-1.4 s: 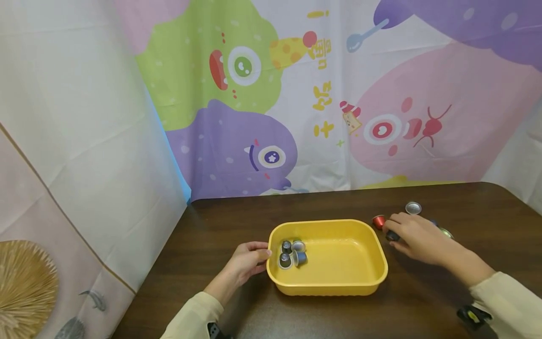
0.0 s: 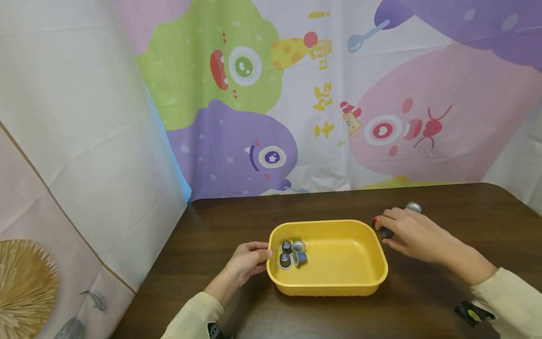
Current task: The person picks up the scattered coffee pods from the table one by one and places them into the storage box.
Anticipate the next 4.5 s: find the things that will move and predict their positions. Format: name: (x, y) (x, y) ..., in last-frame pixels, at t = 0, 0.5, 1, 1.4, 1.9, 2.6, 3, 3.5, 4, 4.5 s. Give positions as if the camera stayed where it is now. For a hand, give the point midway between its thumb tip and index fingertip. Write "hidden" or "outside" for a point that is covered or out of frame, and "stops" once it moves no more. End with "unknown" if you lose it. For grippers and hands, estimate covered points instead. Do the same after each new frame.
dark gray coffee pod: (386, 233) (380, 231) (375, 231) (370, 231) (363, 231) (351, 230) (344, 232) (337, 234) (331, 235) (322, 238)
right hand: (371, 233) (366, 232) (361, 232) (357, 233) (351, 233) (339, 233) (334, 234) (328, 235) (323, 235) (317, 236)

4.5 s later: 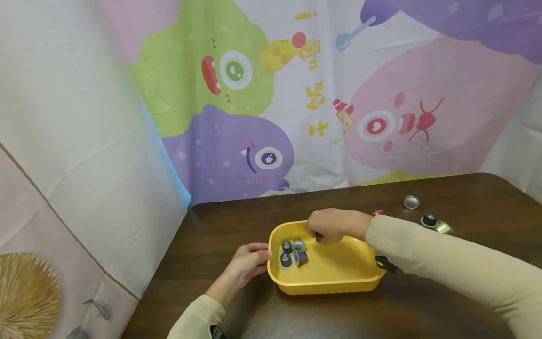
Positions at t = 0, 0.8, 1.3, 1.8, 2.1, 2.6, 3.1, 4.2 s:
dark gray coffee pod: (319, 236) (312, 243) (308, 243) (307, 244) (309, 244) stops
right hand: (315, 234) (310, 238) (307, 240) (305, 241) (305, 238) (310, 234) (320, 225) (352, 216)

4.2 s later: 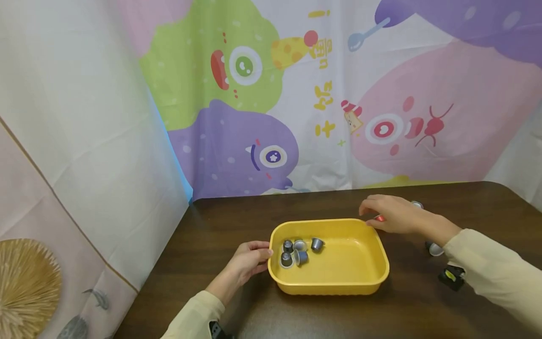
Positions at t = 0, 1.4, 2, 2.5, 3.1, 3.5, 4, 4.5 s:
right hand: (356, 218) (368, 218) (368, 223) (370, 224) (371, 225) (373, 226) (372, 229) (367, 229)

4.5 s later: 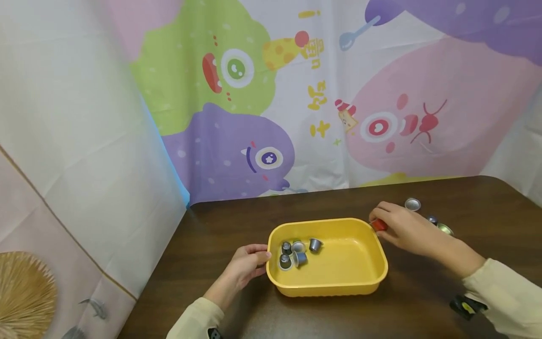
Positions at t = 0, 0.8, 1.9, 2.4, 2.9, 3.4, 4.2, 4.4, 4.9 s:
red coffee pod: (379, 225) (361, 226) (338, 233) (329, 240) (316, 246) (311, 252) (310, 253) (314, 255) (315, 254)
right hand: (365, 228) (350, 228) (330, 237) (323, 241) (312, 248) (310, 252) (309, 249) (310, 246) (314, 242)

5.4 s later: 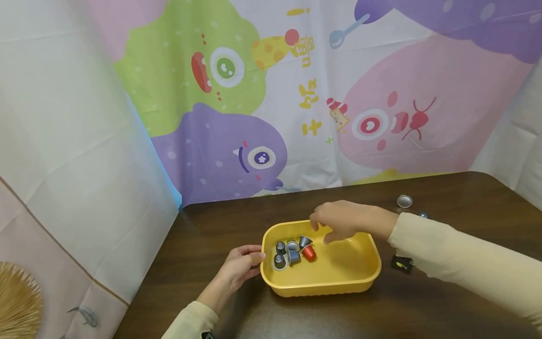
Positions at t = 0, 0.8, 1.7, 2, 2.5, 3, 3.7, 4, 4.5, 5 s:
dark coffee pod with silver lid: hidden hidden hidden (424, 241) (424, 241) (424, 240) (413, 243) (407, 242) (401, 241) (396, 236)
right hand: (316, 234) (330, 228) (377, 221) (391, 225) (406, 234) (408, 238) (400, 240) (395, 239) (389, 238) (384, 234)

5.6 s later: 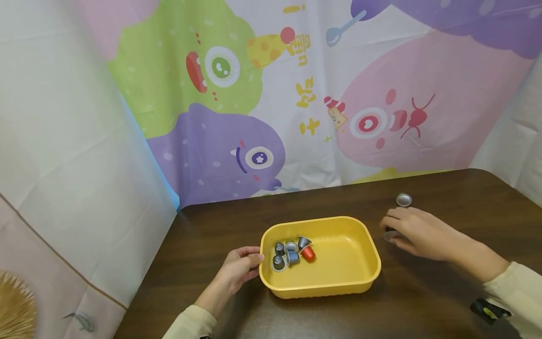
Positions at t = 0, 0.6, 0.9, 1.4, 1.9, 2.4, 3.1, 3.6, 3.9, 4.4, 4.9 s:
dark coffee pod with silver lid: (390, 234) (382, 233) (375, 232) (368, 231) (362, 231) (354, 232) (343, 233) (328, 236) (318, 238) (314, 244) hidden
right hand: (378, 232) (369, 231) (363, 230) (356, 229) (350, 230) (345, 230) (335, 230) (322, 233) (316, 234) (312, 235) (314, 238)

